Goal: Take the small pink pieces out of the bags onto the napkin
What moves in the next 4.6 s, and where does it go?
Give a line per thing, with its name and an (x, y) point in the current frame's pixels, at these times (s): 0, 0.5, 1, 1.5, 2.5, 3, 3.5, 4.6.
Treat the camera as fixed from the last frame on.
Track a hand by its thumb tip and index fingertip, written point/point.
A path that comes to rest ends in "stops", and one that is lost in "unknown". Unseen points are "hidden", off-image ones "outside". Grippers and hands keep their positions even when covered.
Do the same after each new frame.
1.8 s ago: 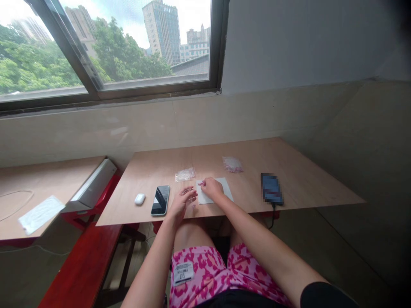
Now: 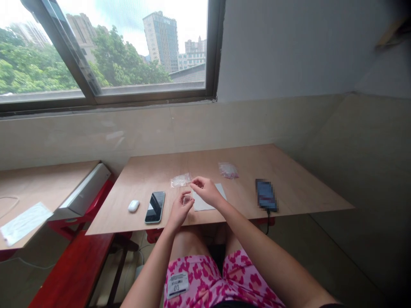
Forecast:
small clear plastic bag: (187, 204) (203, 211) (212, 215) (214, 217) (214, 222) (213, 222) (215, 221) (211, 215)
left hand: (196, 200)/(193, 193) (212, 213)/(207, 200) (219, 218)/(217, 214) (213, 215)/(214, 217) (217, 218)/(215, 222) (214, 218)/(213, 222) (215, 219)/(214, 223) (209, 210)/(207, 216)
right hand: (192, 186)/(190, 187) (209, 210)/(206, 208) (223, 212)/(223, 214) (221, 216)/(224, 220) (219, 218)/(220, 222) (218, 218)/(219, 222) (218, 219)/(219, 224) (221, 211)/(222, 214)

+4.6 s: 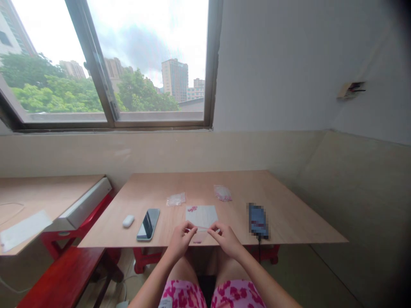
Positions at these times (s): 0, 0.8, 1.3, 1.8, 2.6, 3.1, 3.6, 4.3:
small clear plastic bag: (201, 235) (215, 206) (221, 193) stops
small clear plastic bag: hidden (176, 198) (179, 196) (193, 216) (199, 244) (184, 218) (179, 216) (178, 218)
left hand: (197, 227)/(196, 234) (183, 216)/(184, 211) (181, 204)/(180, 195) (198, 220)/(197, 212) (200, 254)/(202, 249) (190, 218)/(190, 214) (186, 215)/(184, 215) (185, 215)/(184, 214)

